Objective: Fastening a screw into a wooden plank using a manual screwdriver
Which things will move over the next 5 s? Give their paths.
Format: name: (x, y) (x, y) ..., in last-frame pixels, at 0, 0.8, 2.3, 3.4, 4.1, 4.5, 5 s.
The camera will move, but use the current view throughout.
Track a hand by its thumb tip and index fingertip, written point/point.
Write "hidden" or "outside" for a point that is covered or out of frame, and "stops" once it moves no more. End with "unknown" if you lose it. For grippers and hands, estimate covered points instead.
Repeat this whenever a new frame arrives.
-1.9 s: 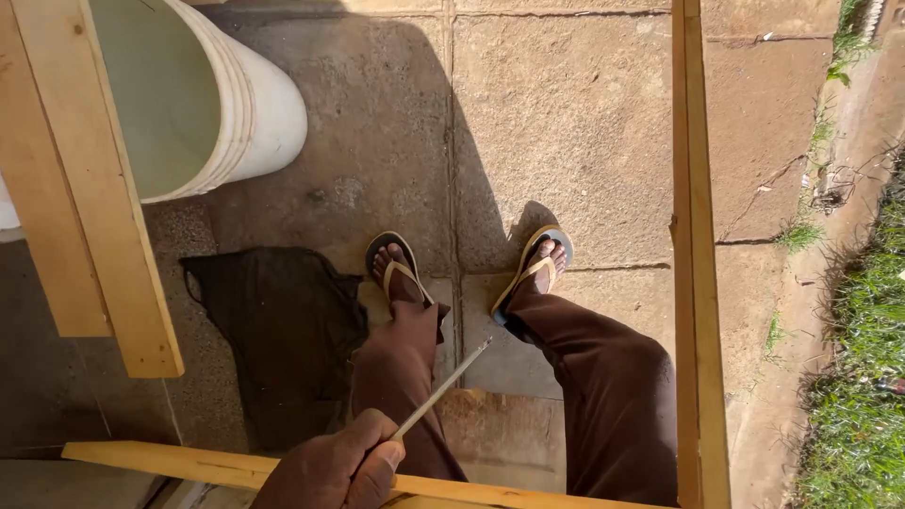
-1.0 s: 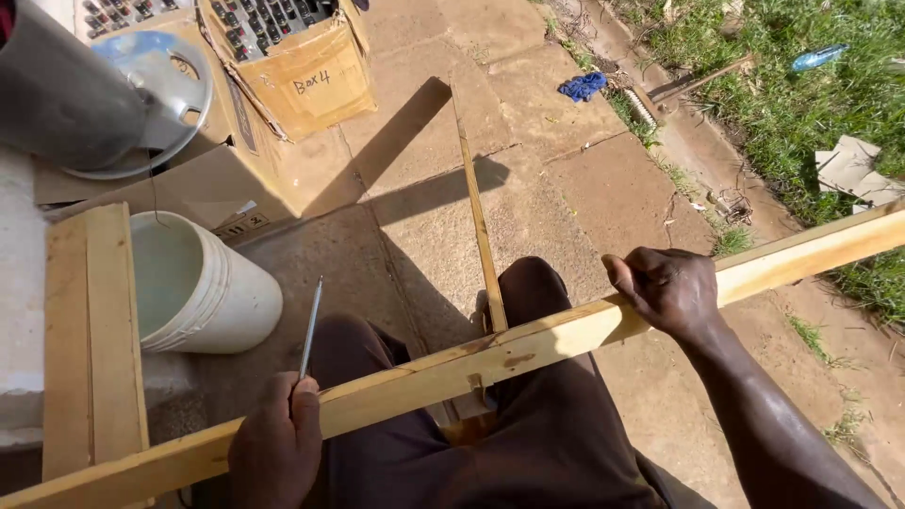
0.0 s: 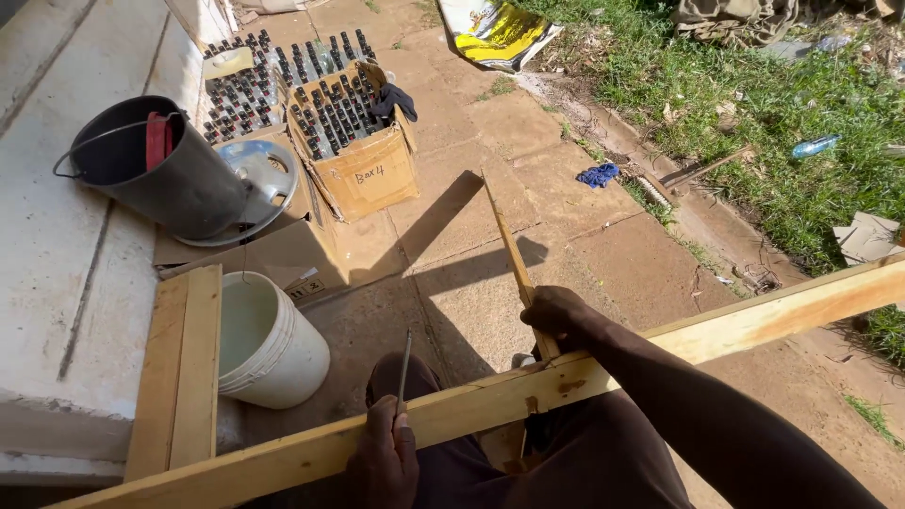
black and orange screwdriver: (400, 402) (432, 377) (673, 430) (667, 411) (670, 406) (672, 402) (664, 402)
joined wooden plank frame: (554, 383) (562, 338) (572, 334) (580, 336) (588, 340) (588, 336) (580, 335)
small metal screw: hidden hidden (595, 350) (594, 329) stops
left hand: (399, 417)/(397, 399) (432, 389)/(425, 367) (571, 351)/(549, 321) (579, 350)/(550, 326) (583, 354)/(560, 328) (583, 351)/(559, 325) (580, 347)/(554, 322)
right hand: (530, 315)/(539, 321) (525, 283)/(529, 278) (709, 482)/(697, 452) (705, 465)/(696, 436) (728, 443)/(699, 450) (703, 468)/(695, 410) (702, 457)/(699, 421)

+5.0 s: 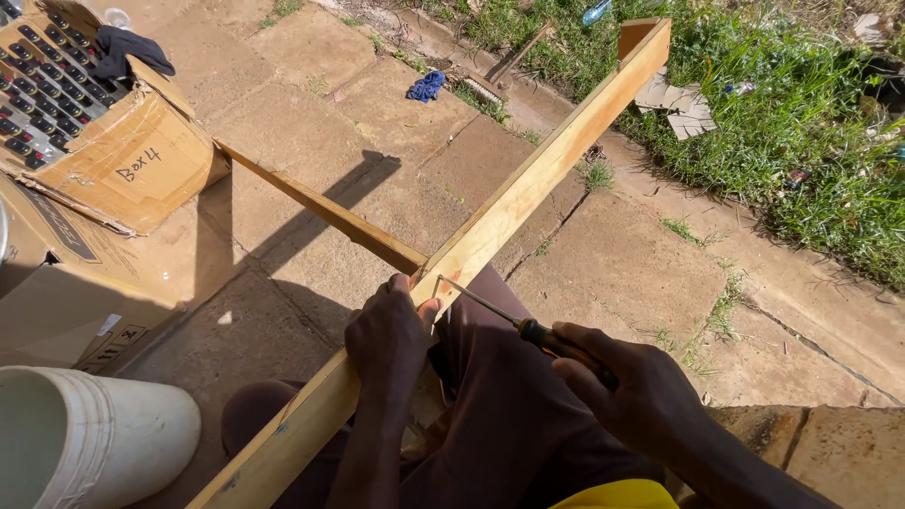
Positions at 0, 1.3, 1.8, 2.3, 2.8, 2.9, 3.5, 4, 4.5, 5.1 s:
black and orange screwdriver: (526, 328) (536, 342) (542, 331) (531, 335) (541, 327) (540, 321) (533, 328) (534, 330) (541, 338) (509, 339)
joined wooden plank frame: (431, 288) (440, 293) (445, 285) (442, 288) (448, 282) (447, 279) (445, 292) (443, 284) (442, 285) (423, 289)
left hand: (435, 302)/(400, 286) (443, 308)/(410, 291) (443, 301)/(412, 285) (445, 294)/(408, 297) (450, 288)/(413, 293) (451, 290)/(415, 294) (454, 297)/(415, 293) (498, 303)/(486, 286) (482, 286)/(450, 249) (454, 301)/(401, 242)
right hand: (572, 367)/(561, 331) (575, 399)/(560, 332) (584, 364)/(567, 346) (557, 388)/(557, 323) (583, 330)/(553, 319) (582, 333)/(554, 315) (562, 367)/(538, 323) (554, 376)/(549, 321) (597, 355)/(596, 374) (556, 387)/(527, 328)

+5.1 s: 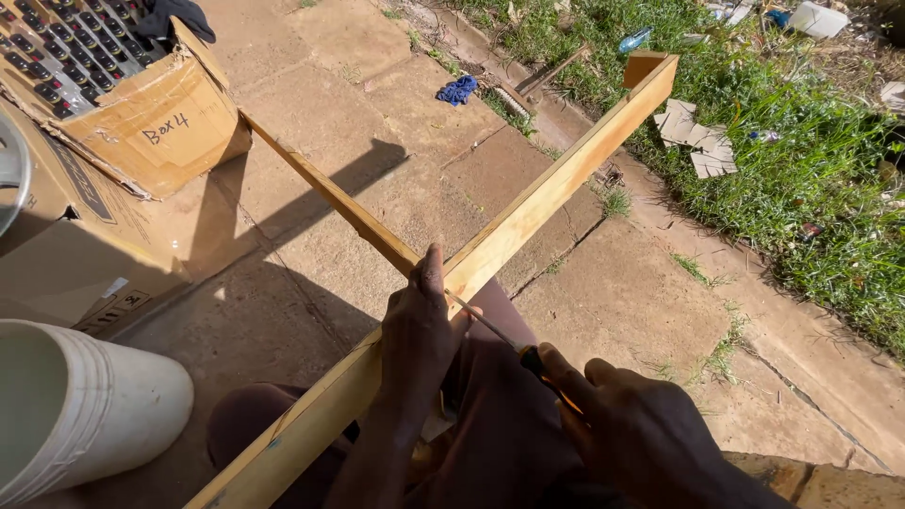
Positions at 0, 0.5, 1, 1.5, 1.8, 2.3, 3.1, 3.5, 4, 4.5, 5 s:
black and orange screwdriver: (525, 355) (537, 351) (539, 360) (541, 341) (555, 336) (558, 347) (555, 344) (546, 354) (552, 349) (556, 349) (565, 331)
joined wooden plank frame: (441, 293) (442, 292) (445, 302) (453, 293) (460, 289) (461, 298) (462, 291) (456, 297) (464, 291) (461, 294) (465, 287)
small metal screw: (445, 293) (451, 287) (451, 292) (462, 285) (469, 281) (466, 292) (470, 286) (464, 289) (471, 285) (467, 288) (470, 282)
left hand: (469, 308)/(427, 243) (452, 320)/(433, 252) (447, 328)/(440, 268) (455, 314)/(439, 244) (458, 312)/(457, 263) (459, 313)/(458, 266) (458, 311)/(458, 269) (453, 312)/(454, 267) (455, 308)/(459, 263) (457, 310)/(459, 269) (459, 308)/(460, 272)
right hand: (567, 410)/(545, 346) (585, 378)/(550, 360) (573, 419)/(557, 359) (610, 370)/(567, 349) (606, 376)/(567, 346) (606, 395)/(571, 347) (628, 355)/(579, 354) (587, 405)/(564, 347) (646, 363)/(606, 348) (599, 410)/(584, 351) (634, 355)/(601, 347)

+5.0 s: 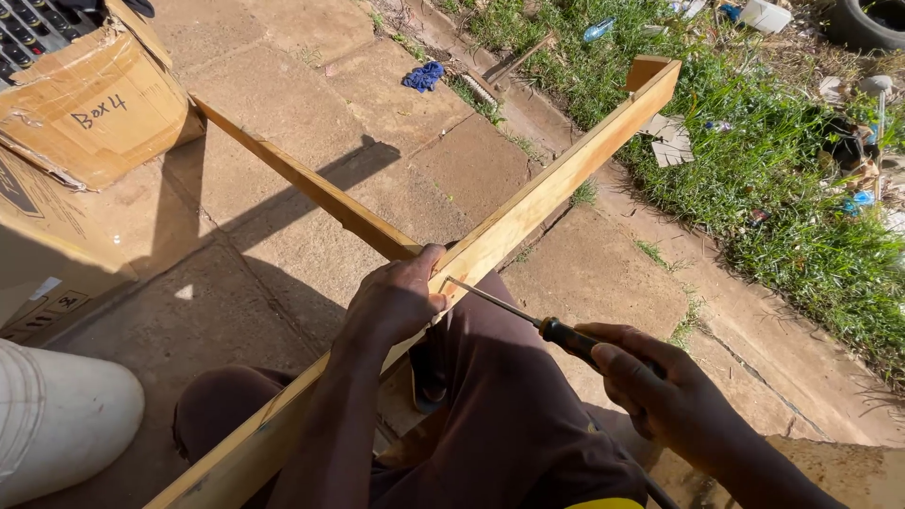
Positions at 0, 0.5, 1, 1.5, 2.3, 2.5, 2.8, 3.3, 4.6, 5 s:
black and orange screwdriver: (544, 327) (536, 334) (530, 343) (538, 336) (529, 336) (522, 344) (525, 337) (529, 328) (538, 304) (540, 301)
left hand: (436, 306)/(438, 269) (435, 307)/(436, 266) (431, 301)/(435, 255) (431, 304)/(431, 258) (433, 304)/(431, 256) (430, 306)/(433, 258) (432, 306)/(431, 259) (426, 305)/(425, 253) stops
right hand: (613, 349)/(580, 341) (598, 366)/(592, 324) (558, 402)/(564, 362) (585, 390)/(576, 349) (569, 405)/(600, 353) (578, 400)/(576, 361) (569, 402)/(587, 360) (581, 394)/(588, 359) (612, 320)/(614, 297) (597, 339)/(600, 306)

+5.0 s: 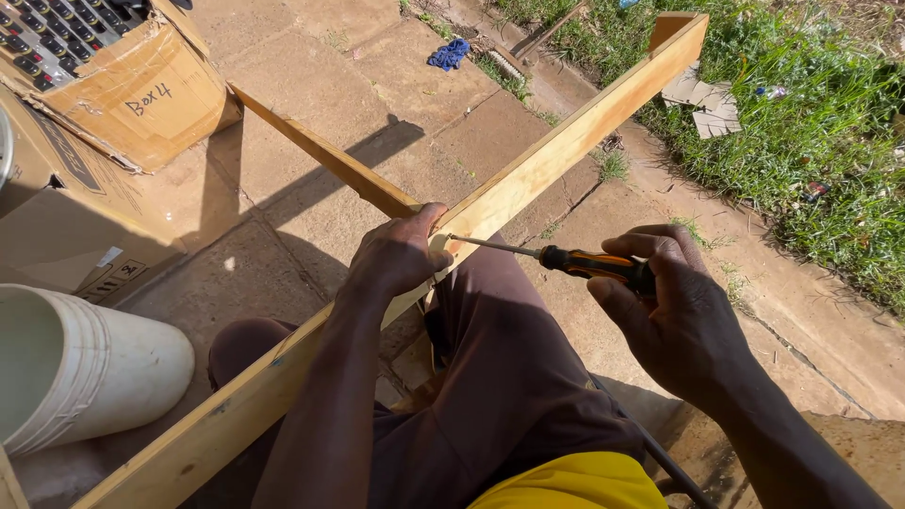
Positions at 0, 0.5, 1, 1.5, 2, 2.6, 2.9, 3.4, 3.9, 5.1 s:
black and orange screwdriver: (546, 256) (533, 279) (553, 261) (538, 289) (548, 284) (548, 289) (591, 284) (571, 262) (494, 260) (464, 213)
small metal screw: (450, 236) (453, 238) (459, 236) (458, 236) (465, 237) (470, 244) (466, 244) hidden hidden hidden
left hand: (444, 265)/(437, 213) (448, 254)/(433, 208) (453, 249)/(434, 208) (446, 249)/(433, 202) (450, 244)/(456, 209) (443, 248)/(456, 233) (440, 245)/(447, 242) (448, 249)/(446, 243) (459, 243)/(440, 236) (455, 247)/(440, 237)
right hand: (603, 293)/(607, 259) (581, 345)/(609, 283) (597, 306)/(614, 260) (586, 355)/(607, 296) (591, 349)/(625, 293) (597, 347)/(615, 319) (682, 309)/(682, 297) (644, 304)/(624, 292) (501, 319)/(506, 273) (469, 260)/(477, 230)

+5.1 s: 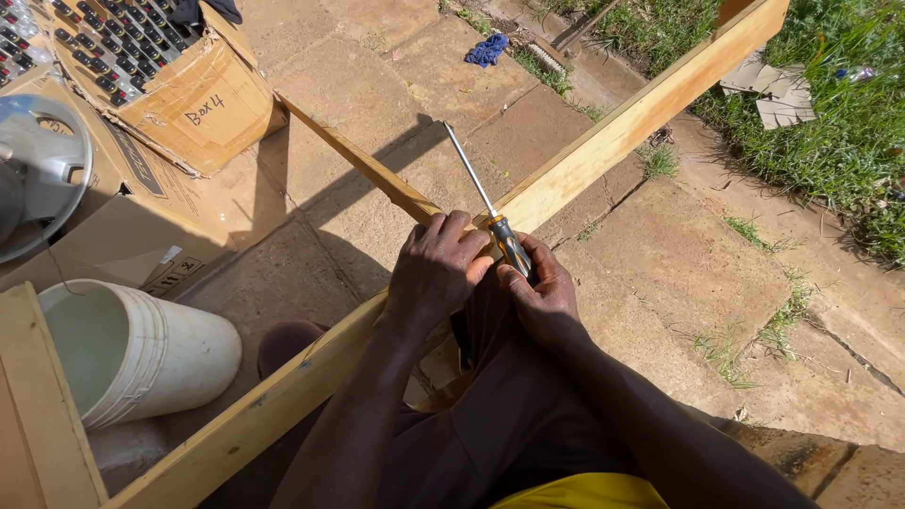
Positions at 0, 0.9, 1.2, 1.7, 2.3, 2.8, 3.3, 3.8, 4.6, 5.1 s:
left hand: (486, 258)/(471, 248) (480, 254)/(469, 245) (475, 236)/(474, 231) (479, 241)/(475, 238) (474, 250)/(466, 253) (477, 254)/(462, 254) (475, 254)/(465, 254) (472, 255)/(465, 254) (479, 255)/(468, 247) (481, 254)/(466, 247)

